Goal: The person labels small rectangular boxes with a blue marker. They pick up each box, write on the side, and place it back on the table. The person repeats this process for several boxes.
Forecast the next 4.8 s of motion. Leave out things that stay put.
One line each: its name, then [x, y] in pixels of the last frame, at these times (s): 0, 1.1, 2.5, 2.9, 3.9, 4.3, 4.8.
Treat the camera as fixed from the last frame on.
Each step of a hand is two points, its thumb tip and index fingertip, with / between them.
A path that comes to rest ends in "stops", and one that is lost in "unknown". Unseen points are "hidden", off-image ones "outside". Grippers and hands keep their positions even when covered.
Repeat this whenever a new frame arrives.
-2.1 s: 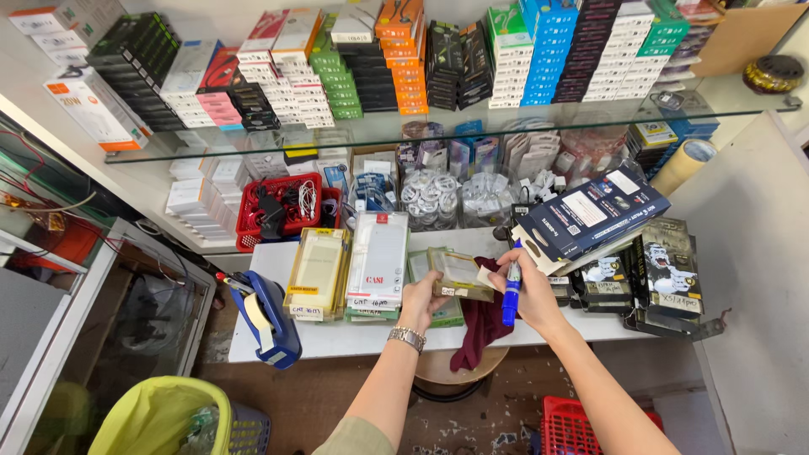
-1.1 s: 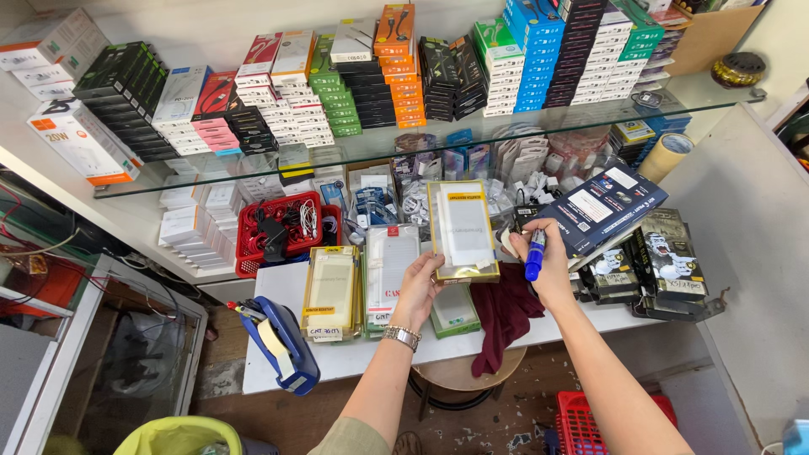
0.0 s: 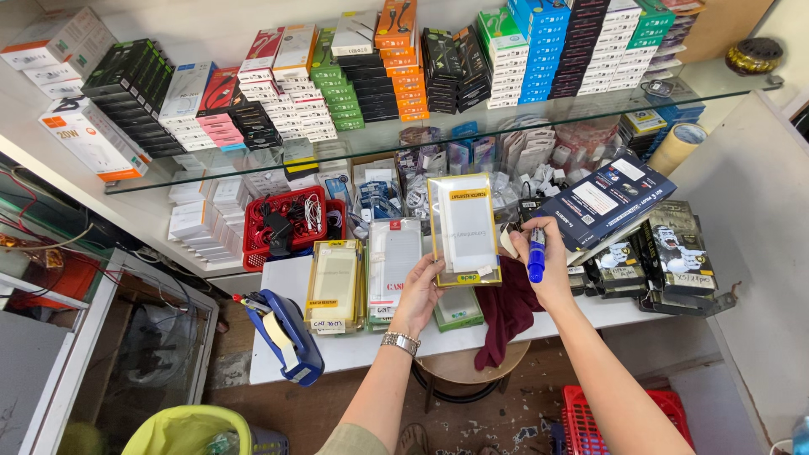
blue marker: [536, 254] [543, 261] [492, 272] [493, 264] [481, 261] [489, 280] [505, 279]
yellow-edged clear box: [463, 230] [475, 240] [469, 271] [477, 267] [460, 259] [466, 262] [468, 292]
left hand: [440, 263]/[447, 252] [446, 274]/[450, 264] [466, 285]/[464, 276] [458, 273]/[463, 271] [452, 261]/[447, 262] [442, 276]/[432, 265] [404, 260]/[399, 257]
right hand: [513, 235]/[523, 230] [520, 243]/[529, 238] [480, 267]/[489, 246] [486, 261]/[493, 241] [472, 256]/[478, 238] [476, 284]/[486, 263] [488, 273]/[493, 271]

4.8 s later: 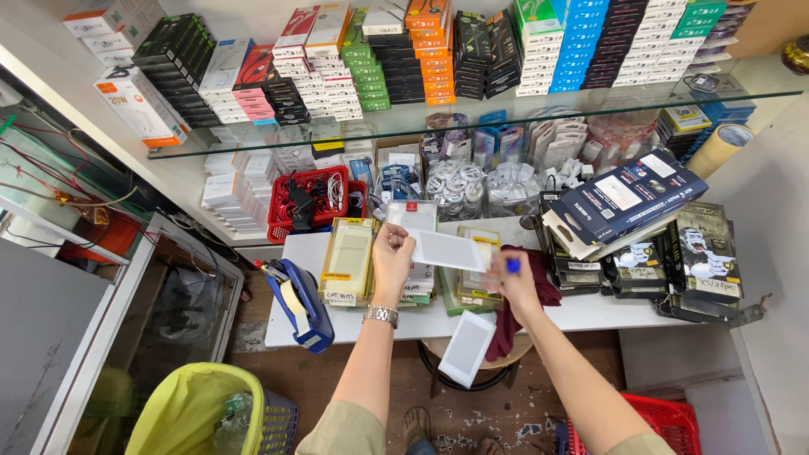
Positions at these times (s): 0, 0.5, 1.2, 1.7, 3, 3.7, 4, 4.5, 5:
blue marker: [512, 265] [491, 255] [502, 249] [491, 251] [522, 227] [552, 217] [556, 212] [551, 208] [524, 217]
white screen protector sleeve: [446, 249] [440, 235] [425, 221] [419, 217] [451, 215] [460, 242] [469, 242] [475, 251] [462, 268]
thin masking tape roll: hidden hidden [491, 222] [481, 225] [512, 201] [527, 186] [525, 180] [522, 181] [494, 196]
left hand: [411, 238]/[407, 235] [422, 220]/[424, 216] [404, 212]/[399, 206] [385, 204]/[404, 220] [408, 191]/[413, 215] [452, 244]/[459, 242] [465, 245]/[471, 247] [470, 256]/[476, 258] [463, 268]/[468, 269]
right hand: [495, 258]/[501, 257] [468, 255]/[483, 234] [480, 238]/[500, 225] [466, 243]/[490, 226] [496, 224]/[524, 202] [521, 217]/[540, 188] [528, 205]/[540, 186] [525, 201]/[536, 184] [497, 219]/[507, 196]

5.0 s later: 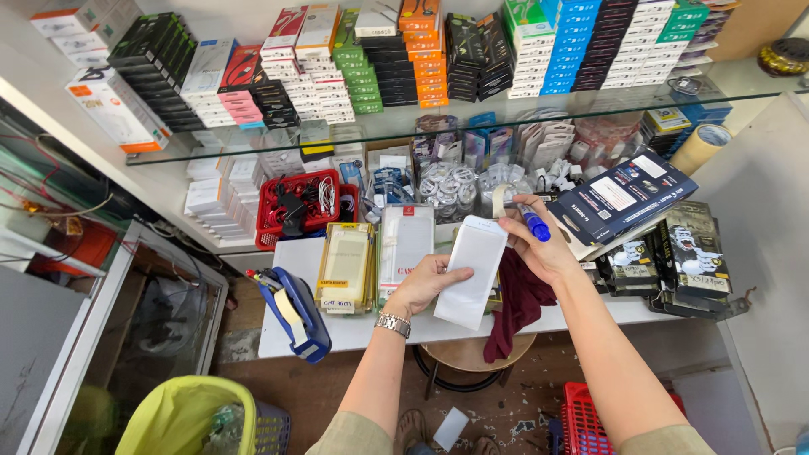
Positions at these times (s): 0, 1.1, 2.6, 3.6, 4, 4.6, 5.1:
blue marker: [532, 221] [566, 294] [535, 239] [514, 246] [520, 253] [543, 272] [506, 269]
yellow-edged clear box: [492, 293] [489, 263] [495, 222] [476, 273] [482, 276] [499, 254] [476, 244]
white screen protector sleeve: [470, 272] [541, 304] hidden hidden hidden hidden hidden
thin masking tape roll: [502, 200] hidden [551, 224] [514, 228] [518, 232] [518, 259] [486, 257]
left hand: [471, 272]/[475, 273] [464, 301]/[477, 285] [480, 225]/[477, 224] [458, 254]/[452, 243] [441, 259]/[468, 287] [466, 247]/[472, 252] [449, 237]/[455, 240]
right hand: [505, 222]/[514, 200] [568, 304]/[573, 271] [521, 233]/[555, 223] [503, 255]/[516, 227] [511, 261]/[520, 231] [524, 265]/[533, 252] [491, 262]/[503, 247]

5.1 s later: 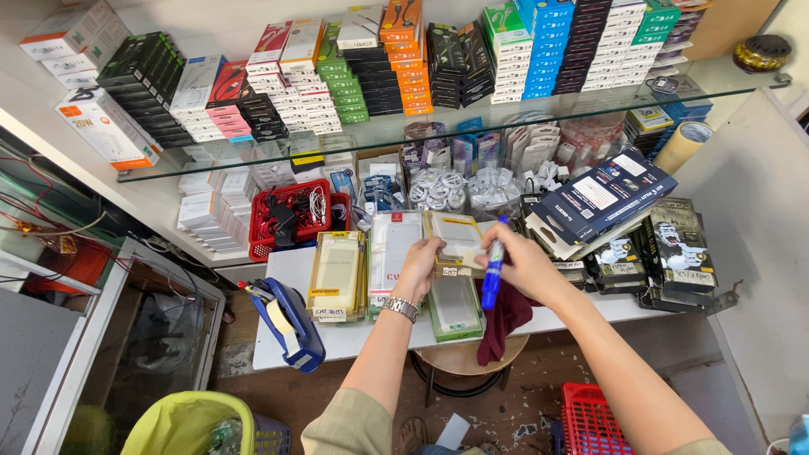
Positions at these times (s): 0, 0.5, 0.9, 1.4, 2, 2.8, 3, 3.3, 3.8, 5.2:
blue marker: [493, 268] [491, 265] [477, 271] [467, 272] [490, 255] [487, 260] [472, 259] [500, 256] [519, 266] [505, 266]
yellow-edged clear box: [455, 243] [451, 237] [446, 234] [444, 232] [439, 217] [448, 226] [439, 223] [442, 227] stops
thin masking tape roll: [474, 258] [472, 259] [477, 251] [483, 242] [490, 231] [476, 247] hidden hidden hidden hidden
left hand: [440, 241]/[446, 244] [433, 236]/[441, 240] [431, 234]/[438, 238] [431, 233]/[436, 237] [427, 226]/[419, 218] [427, 233]/[434, 234] stops
right hand: [478, 262]/[490, 247] [472, 259]/[487, 245] [457, 267]/[473, 250] [455, 268]/[469, 252] [475, 254]/[497, 234] [470, 245]/[493, 236] [446, 256]/[480, 237] [493, 236]/[510, 228] [470, 258]/[469, 247] [458, 262]/[464, 256]

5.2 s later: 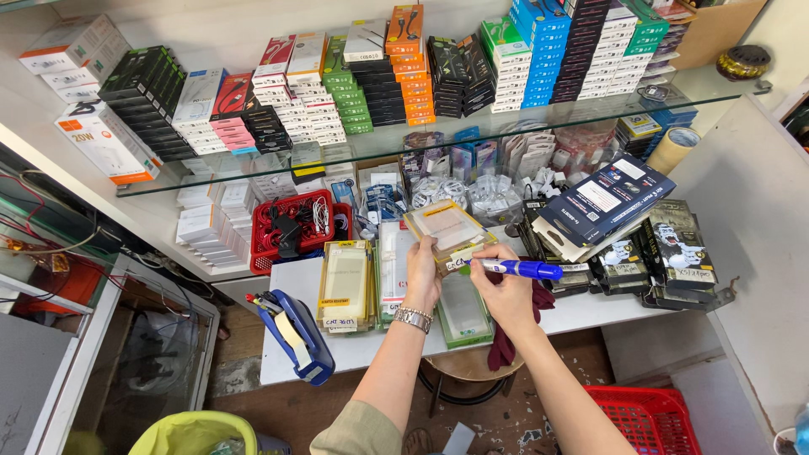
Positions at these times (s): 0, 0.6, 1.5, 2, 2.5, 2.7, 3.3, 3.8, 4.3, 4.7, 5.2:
blue marker: [518, 267] [519, 269] [528, 261] [531, 260] [535, 258] [535, 256] [537, 252] [528, 249] [465, 252] [387, 273] [427, 277]
yellow-edged clear box: [449, 234] [451, 235] [451, 233] [451, 232] [451, 231] [451, 231] [450, 231] [457, 238] [406, 258] [343, 269] [346, 273]
left hand: [431, 238]/[435, 236] [433, 238]/[439, 237] [433, 237]/[440, 236] [433, 237]/[440, 236] [433, 236]/[439, 236] [433, 236]/[440, 235] [430, 234]/[438, 234] [434, 242]/[440, 242] [372, 265]/[385, 261] [319, 285]/[317, 274] [326, 303]/[315, 284]
right hand: [471, 264]/[477, 257] [474, 262]/[479, 257] [482, 256]/[485, 253] [485, 252]/[488, 251] [489, 250]/[492, 247] [489, 251]/[491, 249] [492, 246]/[495, 246] [502, 237]/[502, 226] [436, 256]/[441, 237] [361, 271]/[366, 259] [408, 262]/[409, 256]

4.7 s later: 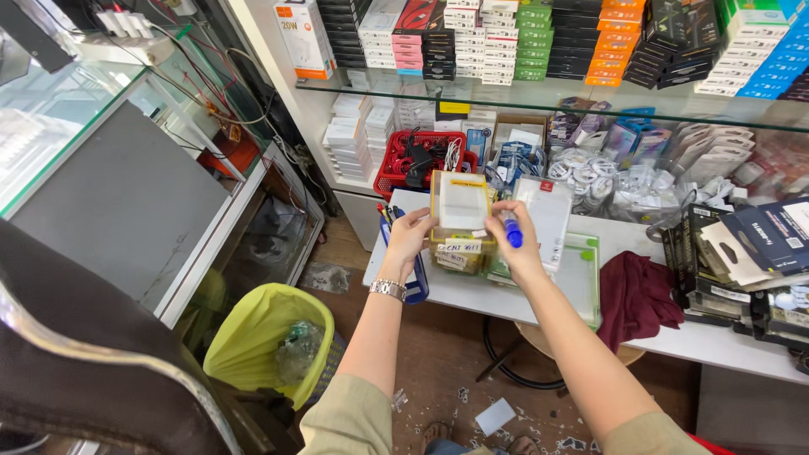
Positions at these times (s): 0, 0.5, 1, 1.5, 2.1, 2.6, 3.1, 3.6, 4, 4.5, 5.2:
blue marker: [511, 227] [551, 245] [610, 260] [603, 303] [686, 258] [730, 243] [690, 238] [710, 229] [706, 231] [645, 258] [579, 245]
green-edged clear box: [571, 278] [571, 278] [571, 278] [559, 281] [620, 265] [640, 239] [616, 234] [624, 216] [621, 219] [608, 245] [562, 267]
left hand: [434, 220]/[431, 211] [426, 241]/[420, 221] [551, 233]/[553, 226] [539, 296]/[526, 300] [586, 270]/[589, 272] [599, 247]/[604, 250] [587, 242]/[590, 246] [591, 224]/[596, 222] [587, 224]/[592, 224] [571, 250]/[560, 249] [388, 266]/[384, 270]
right hand: [485, 218]/[494, 208] [535, 223]/[537, 219] [591, 245]/[600, 233] [589, 300]/[597, 286] [661, 246]/[660, 235] [704, 225]/[701, 214] [657, 233]/[667, 216] [670, 220]/[683, 201] [667, 223]/[681, 201] [630, 253]/[648, 229] [563, 217]/[567, 207]

